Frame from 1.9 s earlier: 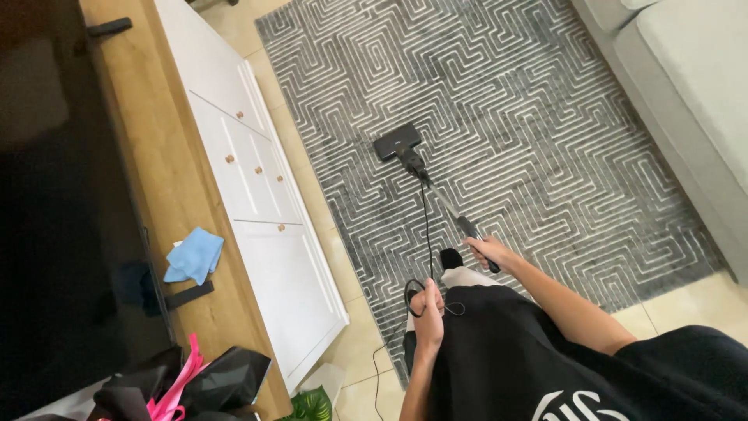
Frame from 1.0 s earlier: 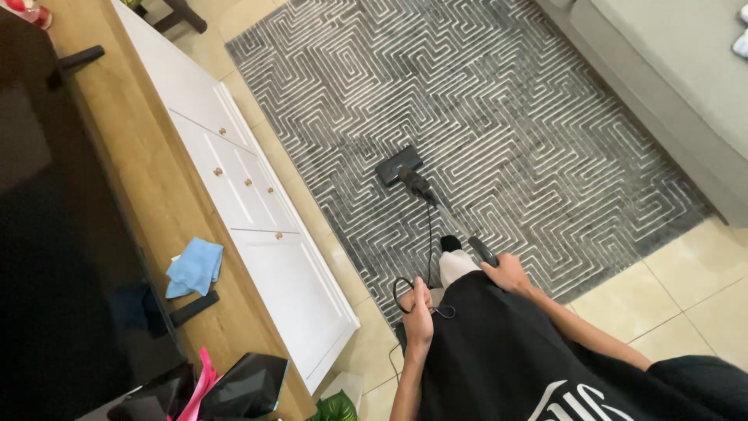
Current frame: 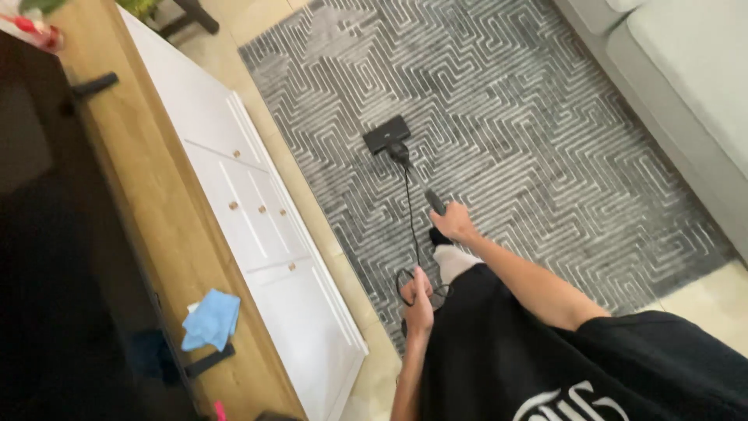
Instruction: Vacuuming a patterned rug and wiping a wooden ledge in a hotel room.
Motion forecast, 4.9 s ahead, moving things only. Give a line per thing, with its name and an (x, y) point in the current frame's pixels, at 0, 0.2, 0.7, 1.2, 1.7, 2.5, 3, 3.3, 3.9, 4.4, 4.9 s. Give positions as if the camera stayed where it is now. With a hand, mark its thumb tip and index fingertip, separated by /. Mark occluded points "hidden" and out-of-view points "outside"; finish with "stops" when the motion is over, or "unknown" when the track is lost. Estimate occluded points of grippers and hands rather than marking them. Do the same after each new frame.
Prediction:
black stick vacuum cleaner: (401, 157) (401, 143) (397, 125) (422, 154) (427, 186) (382, 117) (354, 69) (352, 59) (375, 94) (374, 103) (343, 46)
black power cord: (414, 278) (412, 263) (411, 241) (421, 271) (409, 298) (366, 245) (353, 180) (360, 179) (365, 180) (356, 180) (318, 152)
left hand: (418, 273)/(420, 298) (413, 255)/(418, 279) (414, 232)/(416, 256) (423, 263)/(427, 287) (410, 292)/(413, 319) (368, 237)/(371, 261) (351, 169)/(368, 191) (360, 167)/(374, 189) (366, 174)/(369, 198) (359, 178)/(360, 202) (320, 142)/(323, 166)
right hand: (433, 214)/(447, 225) (437, 201)/(453, 210) (419, 184)/(432, 200) (474, 224)/(491, 242) (493, 269)/(504, 279) (434, 185)/(448, 192) (393, 121)/(408, 130) (391, 117)/(399, 127) (424, 159)/(436, 173) (417, 171)/(428, 179) (381, 108)/(393, 118)

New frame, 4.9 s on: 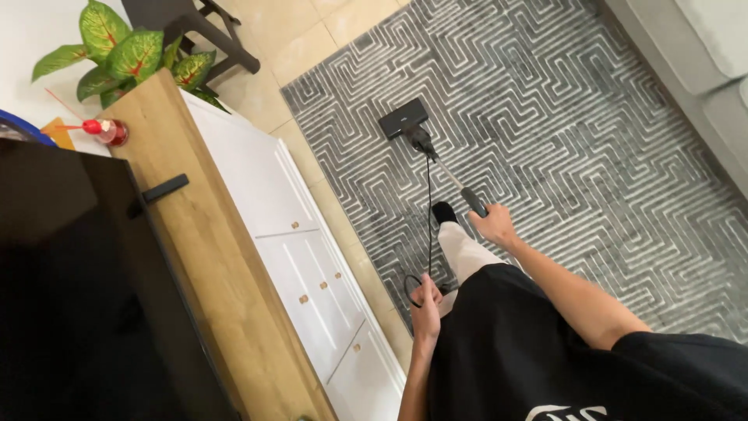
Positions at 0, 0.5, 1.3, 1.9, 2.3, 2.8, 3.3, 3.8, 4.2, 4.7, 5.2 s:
black stick vacuum cleaner: (423, 144) (393, 86) (412, 85) (430, 133) (417, 126) (388, 69) (373, 37) (384, 50) (392, 76) (394, 97) (383, 56)
black power cord: (421, 284) (410, 213) (425, 193) (422, 228) (402, 237) (388, 194) (391, 145) (403, 123) (402, 151) (401, 163) (374, 145)
left hand: (423, 274)/(426, 300) (412, 207)/(427, 229) (426, 184)/(434, 207) (423, 224)/(425, 249) (405, 232)/(407, 257) (391, 189)/(395, 213) (392, 142)/(399, 164) (409, 121)/(414, 147) (408, 154)/(409, 182) (408, 166)/(404, 194) (377, 145)/(383, 170)
right hand: (470, 213)/(481, 220) (441, 140)/(451, 141) (471, 155)/(487, 169) (494, 223)/(506, 236) (477, 209)/(488, 215) (429, 134)/(440, 145) (420, 95)/(434, 101) (434, 117)/(439, 125) (448, 140)/(464, 151) (447, 170)/(458, 183) (424, 115)/(435, 125)

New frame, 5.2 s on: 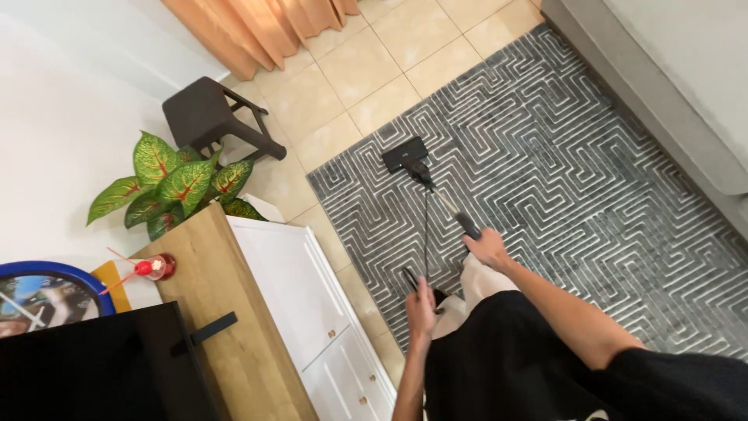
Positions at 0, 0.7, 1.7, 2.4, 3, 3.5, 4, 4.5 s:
black stick vacuum cleaner: (421, 175) (425, 130) (473, 123) (455, 94) (492, 167) (525, 206) (527, 200) (501, 161)
black power cord: (417, 278) (438, 194) (476, 192) (475, 197) (525, 261) (564, 294) (577, 276) (546, 251)
left hand: (421, 280)/(427, 305) (444, 194)/(451, 217) (480, 194)/(482, 218) (481, 197)/(485, 221) (536, 264)/(540, 290) (575, 296)/(577, 325) (587, 277)/(593, 306) (554, 248)/(563, 272)
right hand: (465, 237)/(476, 244) (459, 178)/(468, 187) (544, 203)/(553, 210) (502, 161)/(516, 174) (554, 249)/(569, 265) (601, 300)/(617, 317) (594, 280)/(607, 288) (555, 229)/(563, 238)

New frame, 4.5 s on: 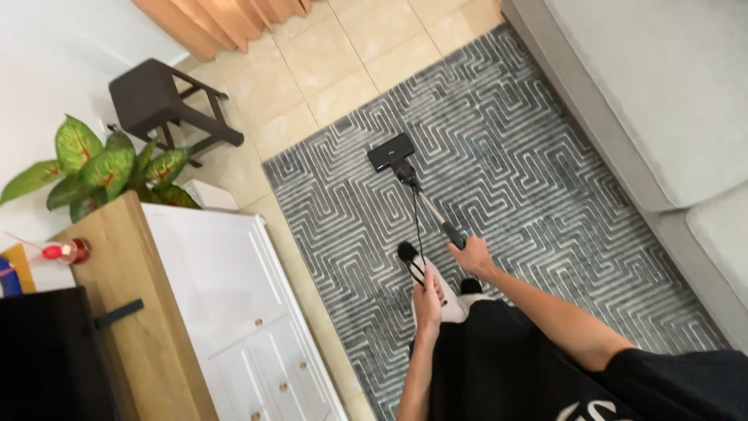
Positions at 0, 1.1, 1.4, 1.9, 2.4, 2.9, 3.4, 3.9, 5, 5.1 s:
black stick vacuum cleaner: (407, 175) (402, 166) (428, 200) (457, 250) (459, 273) (453, 256) (423, 190) (422, 184) (451, 276) (454, 283)
black power cord: (420, 269) (405, 248) (441, 279) (470, 331) (467, 375) (453, 374) (429, 308) (440, 282) (453, 392) (459, 404)
left hand: (426, 267)/(432, 291) (412, 250)/(414, 273) (448, 280)/(452, 306) (478, 335)/(481, 361) (475, 379)/(479, 404) (462, 376)/(462, 403) (435, 303)/(441, 327) (447, 283)/(451, 307) (461, 392)/(464, 420) (467, 404)/outside
right hand: (449, 245)/(459, 255) (447, 242)/(463, 258) (474, 279)/(479, 293) (520, 342)/(535, 357) (520, 374)/(538, 396) (510, 353)/(525, 369) (476, 255)/(492, 269) (471, 265)/(480, 277) (504, 372)/(512, 385) (507, 387)/(516, 401)

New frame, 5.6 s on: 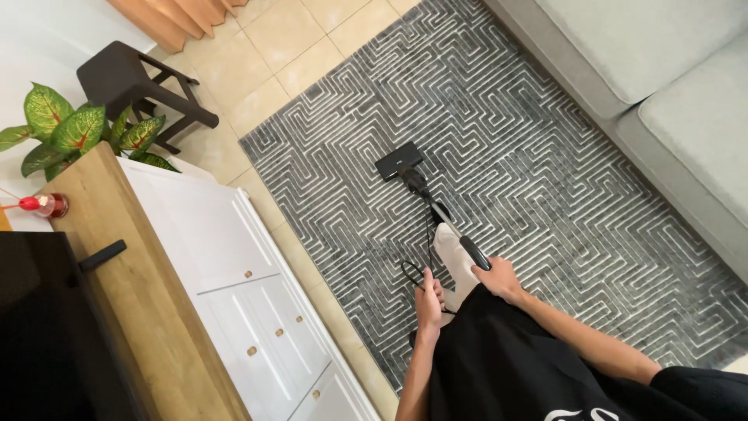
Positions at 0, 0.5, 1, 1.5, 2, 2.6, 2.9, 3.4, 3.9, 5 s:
black stick vacuum cleaner: (417, 184) (392, 142) (369, 100) (373, 107) (396, 156) (426, 198) (441, 212) (450, 212) (428, 192) (409, 170)
black power cord: (418, 274) (410, 242) (382, 201) (388, 192) (403, 245) (438, 283) (450, 292) (474, 314) (447, 286) (416, 245)
left hand: (425, 269)/(430, 296) (416, 238)/(420, 262) (385, 196)/(394, 217) (392, 186)/(403, 208) (410, 242)/(416, 266) (443, 282)/(447, 307) (455, 287)/(462, 312) (480, 311)/(489, 338) (452, 282)/(461, 306) (421, 245)/(427, 269)
right hand: (474, 266)/(484, 277) (446, 215)/(458, 218) (414, 148)/(427, 158) (422, 171)/(433, 179) (450, 228)/(460, 236) (493, 283)/(508, 294) (517, 298)/(529, 310) (527, 298)/(537, 301) (505, 280)/(515, 285) (475, 254)/(492, 269)

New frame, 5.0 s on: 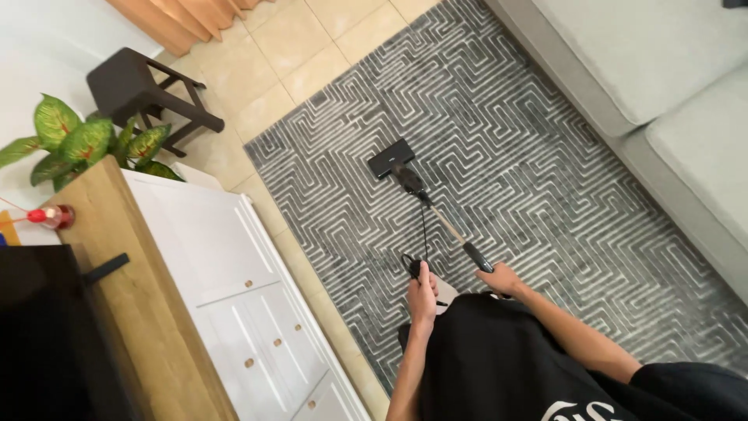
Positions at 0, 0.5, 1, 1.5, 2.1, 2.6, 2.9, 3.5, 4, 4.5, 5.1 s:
black stick vacuum cleaner: (413, 184) (454, 231) (469, 257) (461, 253) (454, 235) (424, 190) (406, 162) (411, 166) (420, 184) (408, 185) (456, 275)
black power cord: (416, 264) (479, 311) (489, 354) (469, 371) (453, 340) (431, 282) (425, 268) (431, 267) (435, 276) (425, 313) (464, 380)
left hand: (421, 265)/(427, 289) (485, 310)/(489, 335) (496, 353)/(502, 379) (474, 369)/(482, 395) (460, 339)/(465, 366) (436, 279)/(441, 305) (430, 265)/(440, 288) (435, 264)/(445, 288) (441, 274)/(449, 300) (432, 314)/(441, 339) (470, 382)/(479, 407)
right hand: (476, 272)/(493, 288) (536, 326)/(553, 338) (549, 356)/(568, 372) (534, 351)/(547, 358) (528, 334)/(541, 337) (501, 275)/(512, 280) (466, 234)/(480, 237) (479, 245)/(496, 257) (495, 261)/(507, 265) (452, 250)/(467, 262) (528, 364)/(550, 387)

